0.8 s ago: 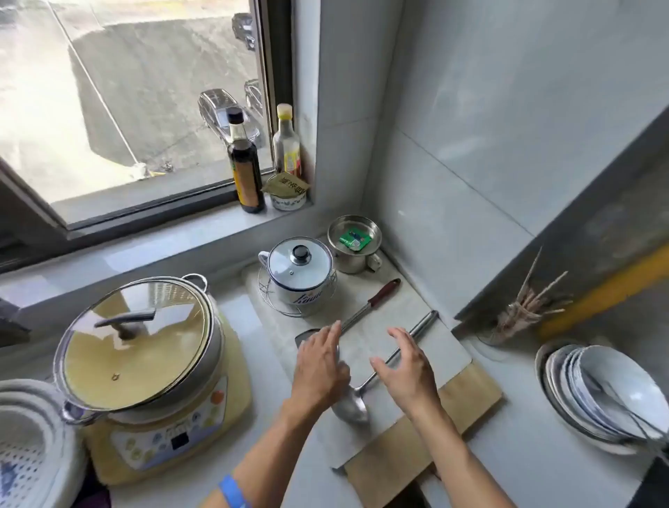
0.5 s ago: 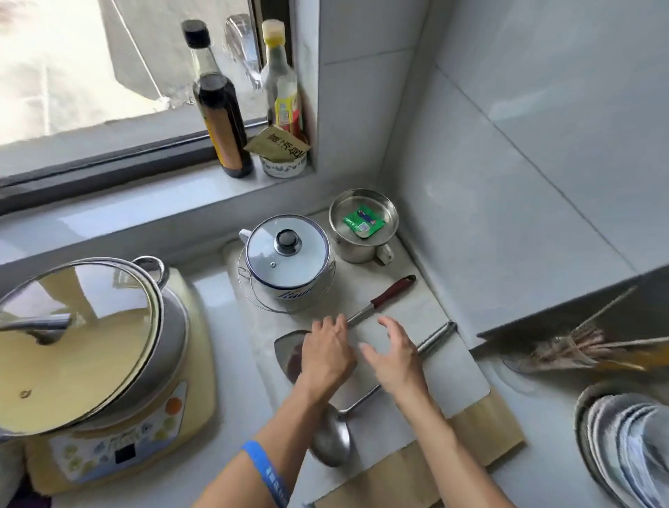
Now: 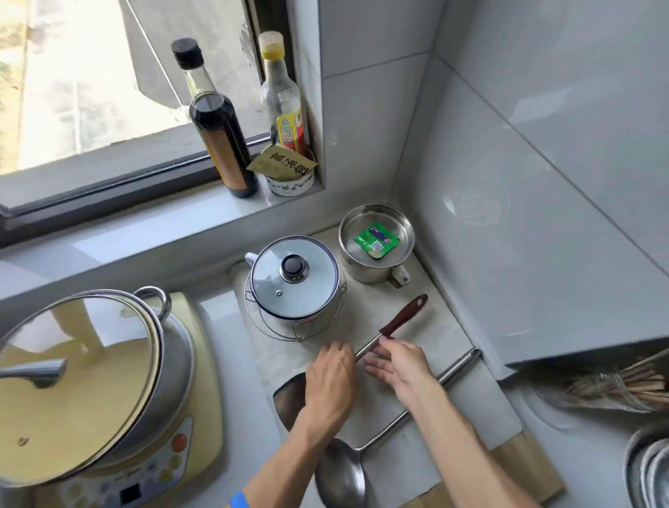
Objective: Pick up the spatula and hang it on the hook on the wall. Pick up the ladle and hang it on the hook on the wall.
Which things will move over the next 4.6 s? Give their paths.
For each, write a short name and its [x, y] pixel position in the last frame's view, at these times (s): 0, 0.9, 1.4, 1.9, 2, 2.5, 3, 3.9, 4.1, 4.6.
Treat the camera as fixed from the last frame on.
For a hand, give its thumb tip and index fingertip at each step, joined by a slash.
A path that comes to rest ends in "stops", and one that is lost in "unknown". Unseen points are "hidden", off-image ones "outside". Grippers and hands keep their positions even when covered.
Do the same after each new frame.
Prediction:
steel spatula with dark red handle: [362, 352] [574, 36] outside outside outside outside stops
stainless steel ladle: [401, 418] [443, 231] [467, 132] hidden hidden hidden [372, 431] outside outside outside
left hand: [346, 361]/[348, 359] [537, 87]/[532, 104] [559, 44]/[561, 46] [573, 63]/[580, 56] [572, 71]/[573, 54] [387, 435]/[385, 418] [358, 439]/[357, 436] [658, 246]/[661, 239] [644, 257]/[640, 252] [662, 211]/[660, 210]
right hand: [377, 338]/[375, 342] outside outside [629, 3]/outside [616, 72]/[628, 51] [457, 380]/[455, 368] [449, 419]/[450, 417] outside outside outside

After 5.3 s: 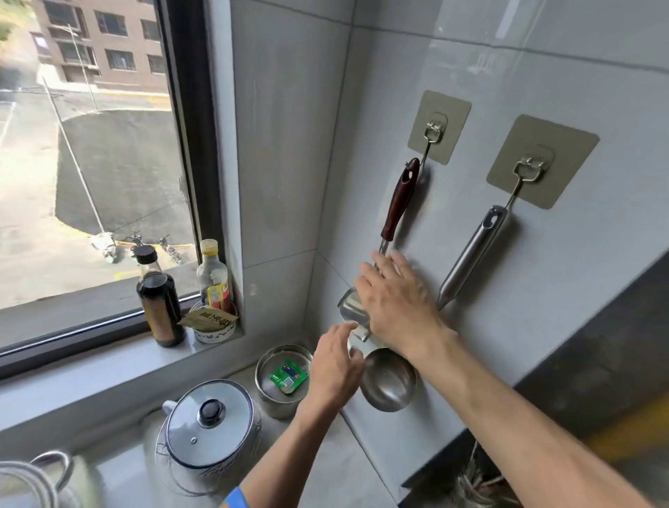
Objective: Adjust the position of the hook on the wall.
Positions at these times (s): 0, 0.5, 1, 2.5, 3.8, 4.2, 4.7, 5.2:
left hand: [355, 355]/[362, 331] [353, 363]/[364, 321] [354, 361]/[362, 318] [385, 415]/[396, 357] [367, 345]/[367, 310] [358, 358]/[363, 314] [362, 360]/[360, 311] [357, 360]/[357, 310]
right hand: [369, 289]/[365, 275] [364, 302]/[363, 260] [366, 301]/[363, 264] [426, 368]/[421, 332] [362, 331]/[358, 299] [364, 336]/[361, 299] [366, 341]/[365, 302] [366, 341]/[361, 305]

